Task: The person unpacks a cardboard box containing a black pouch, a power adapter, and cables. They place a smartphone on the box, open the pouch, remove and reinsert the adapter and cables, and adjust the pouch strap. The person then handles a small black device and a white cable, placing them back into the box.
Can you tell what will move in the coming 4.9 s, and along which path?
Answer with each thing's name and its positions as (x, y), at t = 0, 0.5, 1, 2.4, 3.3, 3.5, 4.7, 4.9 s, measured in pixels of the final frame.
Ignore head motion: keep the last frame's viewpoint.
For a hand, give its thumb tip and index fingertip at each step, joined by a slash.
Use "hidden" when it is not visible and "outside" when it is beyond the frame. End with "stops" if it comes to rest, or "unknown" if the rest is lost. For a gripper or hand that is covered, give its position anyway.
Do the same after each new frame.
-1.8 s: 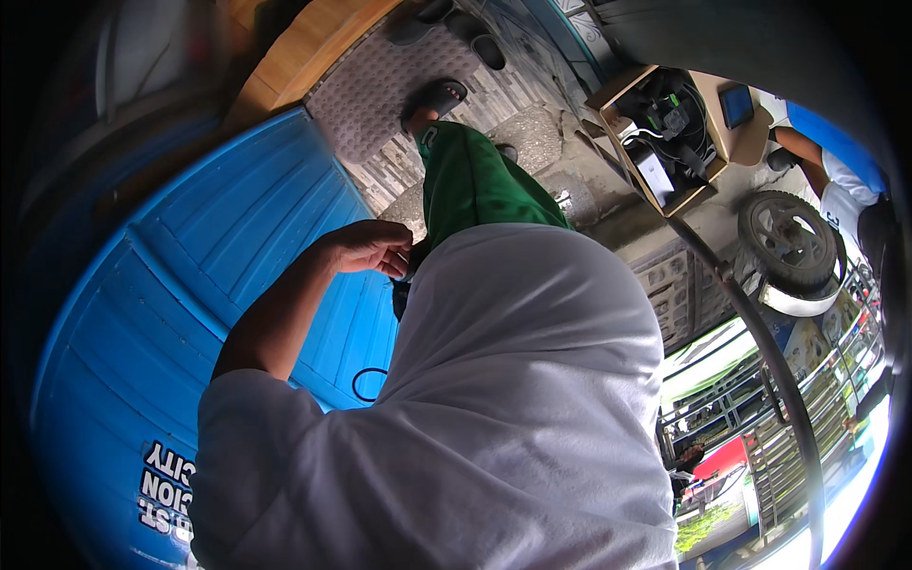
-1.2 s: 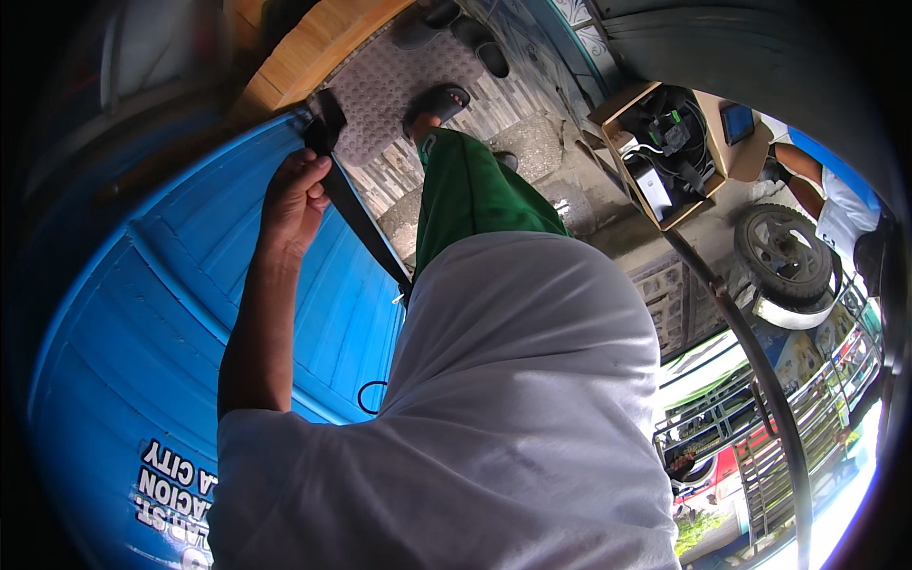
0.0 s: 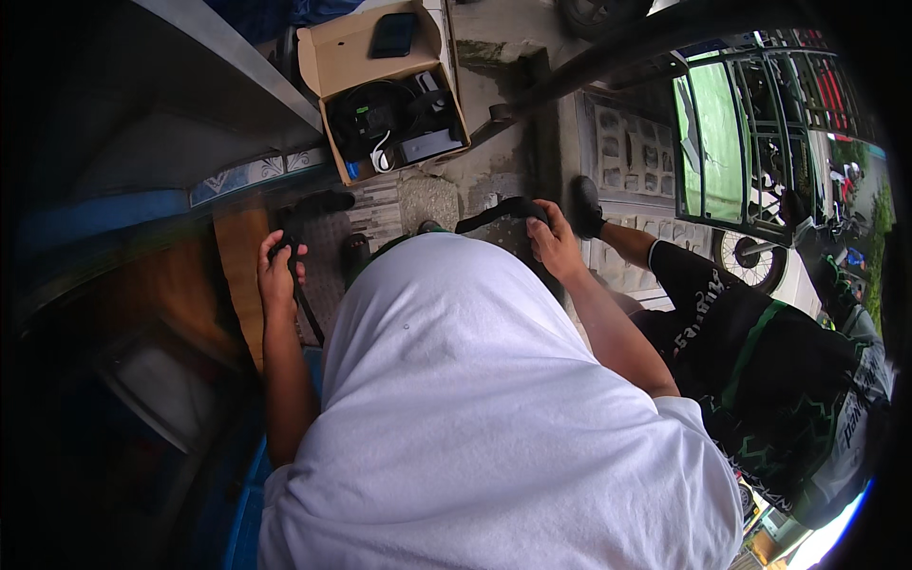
black device with fan vent and green label: (372, 120) (372, 120) (372, 120) (372, 120) (372, 120) (372, 115) (385, 91) (386, 94)
short white cable: (380, 154) (380, 154) (380, 154) (380, 154) (380, 154) (380, 154) (393, 118) (402, 115)
left hand: (288, 250)/(286, 237) (409, 231)/(406, 212) (464, 221)/(443, 193) (410, 226)/(406, 226) (354, 219)/(354, 213) (358, 184)/(358, 174) (345, 94)/(369, 104) (348, 92)/(370, 104)
right hand: (527, 224)/(526, 211) (478, 228)/(480, 221) (475, 213)/(474, 209) (416, 223)/(424, 221) (331, 57)/(333, 55) (363, 113)/(355, 101) (387, 86)/(389, 74) (402, 72)/(392, 74)

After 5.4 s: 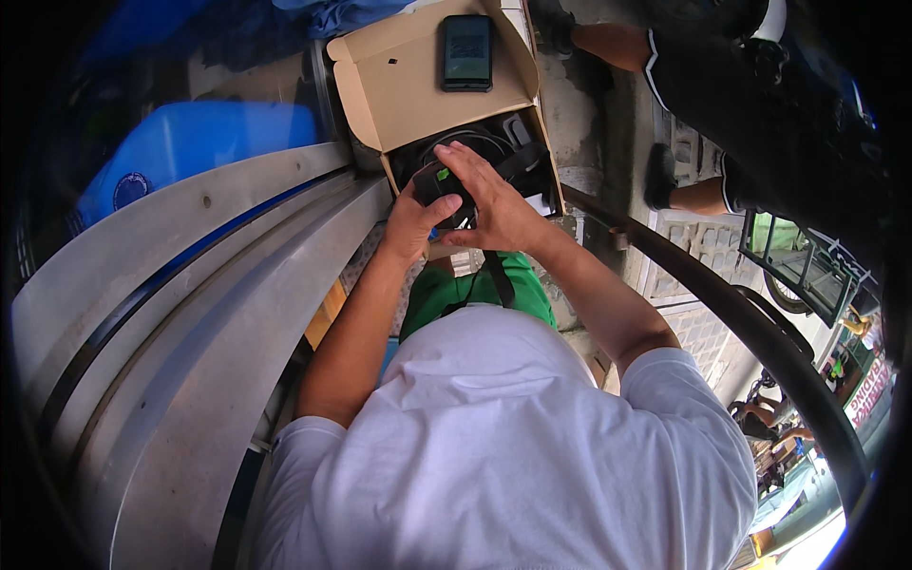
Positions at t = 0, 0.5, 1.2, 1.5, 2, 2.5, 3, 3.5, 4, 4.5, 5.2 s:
black device with fan vent and green label: (440, 191) (447, 186) (456, 183) (442, 191) (438, 196) (455, 203) (452, 198) (450, 214) (447, 213) (449, 206) (459, 192)
tiny memory card: (392, 61) (392, 61) (392, 61) (392, 61) (392, 61) (392, 61) (392, 61) (390, 61) (395, 70) (400, 82) (491, 208)
short white cable: (480, 215) (461, 222) (472, 224) (476, 225) (473, 234) (471, 232) (469, 231) (474, 231) (469, 226) (469, 224) (473, 234)
left hand: (451, 198)/(448, 165) (449, 210)/(442, 161) (467, 226)/(437, 156) (466, 222)/(426, 164) (454, 228)/(441, 164) (472, 242)/(436, 168) (464, 217)/(433, 183) (457, 226)/(434, 199) (457, 226)/(431, 201) (459, 220)/(432, 193) (466, 214)/(449, 178)
right hand: (450, 233)/(450, 142) (463, 211)/(459, 148) (465, 219)/(460, 142) (474, 218)/(456, 155) (458, 219)/(457, 166) (471, 200)/(458, 167) (469, 213)/(454, 186) (403, 60)/(393, 62) (394, 57)/(395, 56) (405, 87)/(406, 80) (500, 198)/(493, 186)

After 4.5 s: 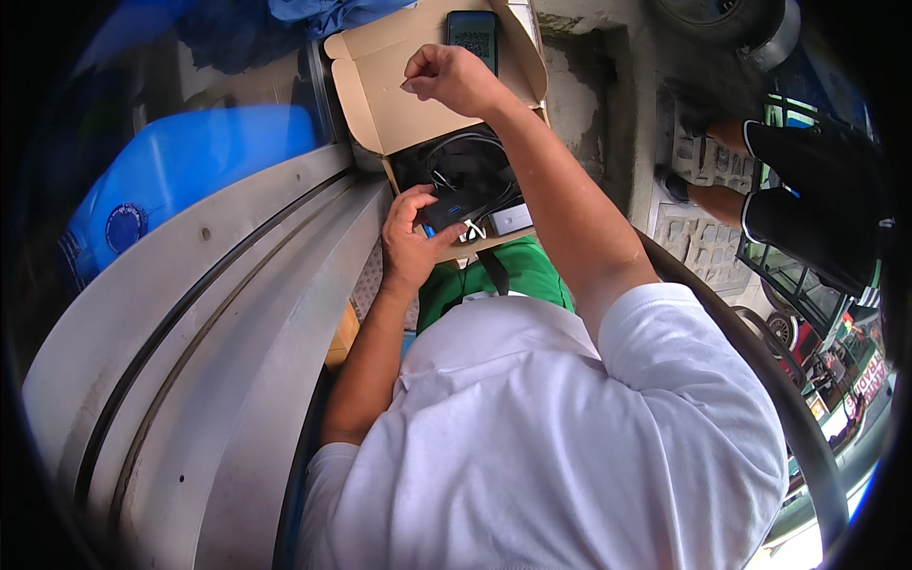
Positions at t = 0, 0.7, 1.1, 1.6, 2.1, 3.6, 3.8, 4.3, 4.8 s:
black device with fan vent and green label: (452, 211) (464, 204) (466, 202) (463, 195) (468, 199) (468, 202) (469, 197) (474, 197) (446, 182)
tiny memory card: (403, 85) (505, 251) (503, 242) hidden hidden hidden hidden hidden hidden
left hand: (462, 227)/(435, 200) (469, 223)/(453, 187) (472, 221)/(456, 185) (471, 213)/(452, 181) (480, 218)/(458, 184) (480, 219)/(460, 186) (480, 215)/(461, 181) (481, 214)/(464, 179) (445, 179)/(454, 155)
right hand: (408, 89)/(409, 81) (505, 212)/(498, 200) (503, 203)/(494, 190) (498, 188)/(491, 178) (495, 191)/(486, 181) (501, 204)/(496, 196) (504, 199)/(498, 192) (504, 197)/(501, 190) (473, 182)/(470, 175)

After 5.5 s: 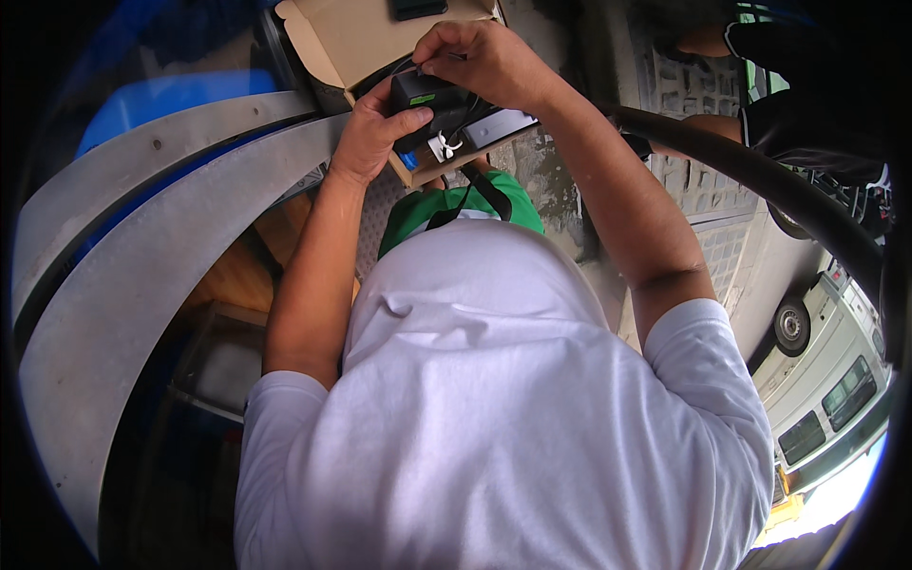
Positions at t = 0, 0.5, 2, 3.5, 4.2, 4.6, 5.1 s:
black device with fan vent and green label: (426, 98) (425, 97) (432, 96) (437, 95) (448, 91) (445, 102) (454, 110)
left hand: (424, 114)/(425, 79) (422, 108)/(424, 77) (421, 109)/(425, 81) (427, 103)/(431, 72) (469, 130)/(426, 66) (471, 133)/(424, 74) (474, 143)/(445, 78)
right hand: (426, 68)/(416, 59) (422, 68)/(415, 58) (436, 97)/(407, 82) (441, 79)/(438, 64) (472, 66)/(471, 57) (497, 108)/(496, 96) (497, 111)/(497, 101)

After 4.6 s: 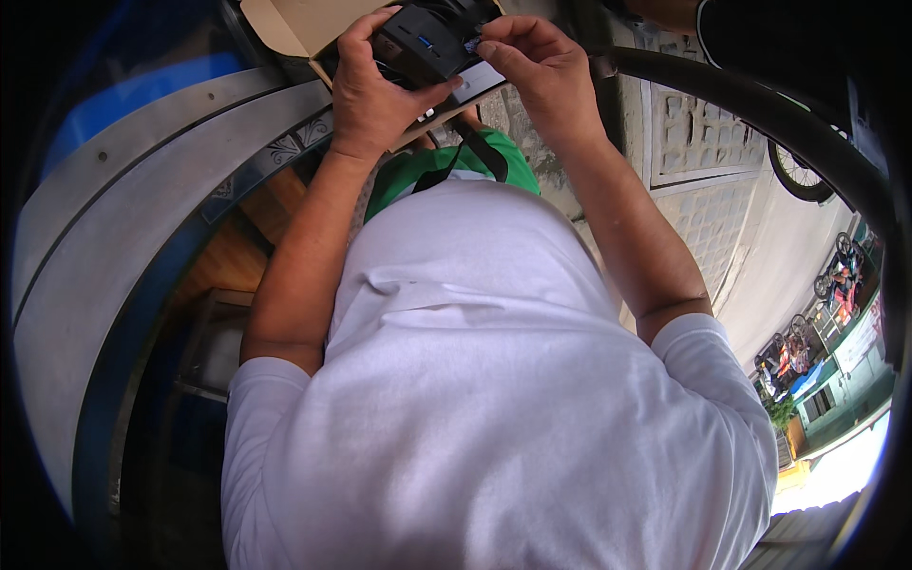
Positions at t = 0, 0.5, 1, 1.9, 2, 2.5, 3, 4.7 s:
black device with fan vent and green label: (422, 47) (435, 55) (421, 54) (432, 56) (429, 56) (420, 56) (418, 73) (407, 91)
tiny memory card: (473, 46) (467, 37) (459, 46) (459, 26) (460, 27) (445, 21) (447, 27) hidden
short white cable: hidden hidden hidden hidden hidden hidden (421, 128) (408, 158)
left hand: (459, 81)/(391, 18) (463, 93)/(417, 18) (453, 89)/(402, 21) (458, 91)/(418, 19) (455, 90)/(414, 18) (450, 102)/(433, 20) (421, 87)/(427, 43) (393, 67)/(413, 57)
right hand: (486, 46)/(483, 33) (487, 48)/(485, 40) (473, 59)/(465, 53) (474, 45)/(470, 33) (468, 49)/(467, 30) (467, 55)/(454, 35) (473, 32)/(465, 19) (442, 86)/(440, 54)

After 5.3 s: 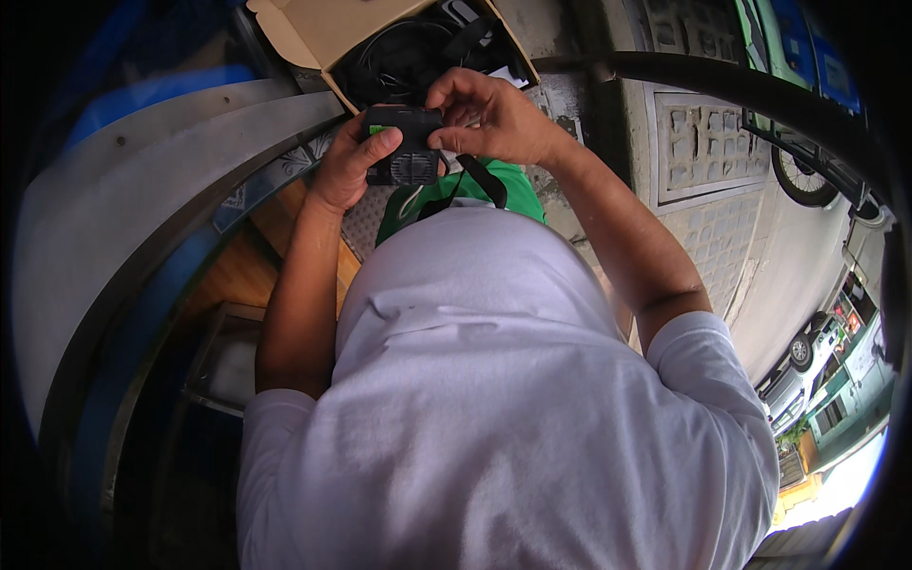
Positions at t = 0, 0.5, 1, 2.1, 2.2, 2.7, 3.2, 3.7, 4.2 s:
black device with fan vent and green label: (402, 145) (402, 164) (409, 183) (373, 165) (372, 160) (380, 131) (374, 141) (381, 127) (405, 113)
glossy gray power bank: (490, 103) (490, 103) (490, 103) (470, 93) (468, 94) (474, 91) (457, 94) (465, 57) (458, 79)
short white cable: (406, 205) (404, 220) (410, 239) (413, 225) (414, 222) (430, 192) (426, 200) (430, 189) (440, 187)
left hand: (391, 131)/(407, 115) (393, 151)/(409, 134) (401, 168)/(414, 157) (335, 149)/(370, 137) (334, 143)/(371, 133) (347, 120)/(376, 112) (340, 129)/(370, 121) (338, 116)/(374, 94) (372, 94)/(416, 49)
right hand: (433, 147)/(431, 115) (434, 168)/(436, 135) (439, 184)/(440, 162) (486, 82)/(458, 74) (483, 84)/(457, 76) (489, 85)/(471, 75) (484, 98)/(452, 76) (485, 78)/(470, 31) (471, 82)/(452, 35)

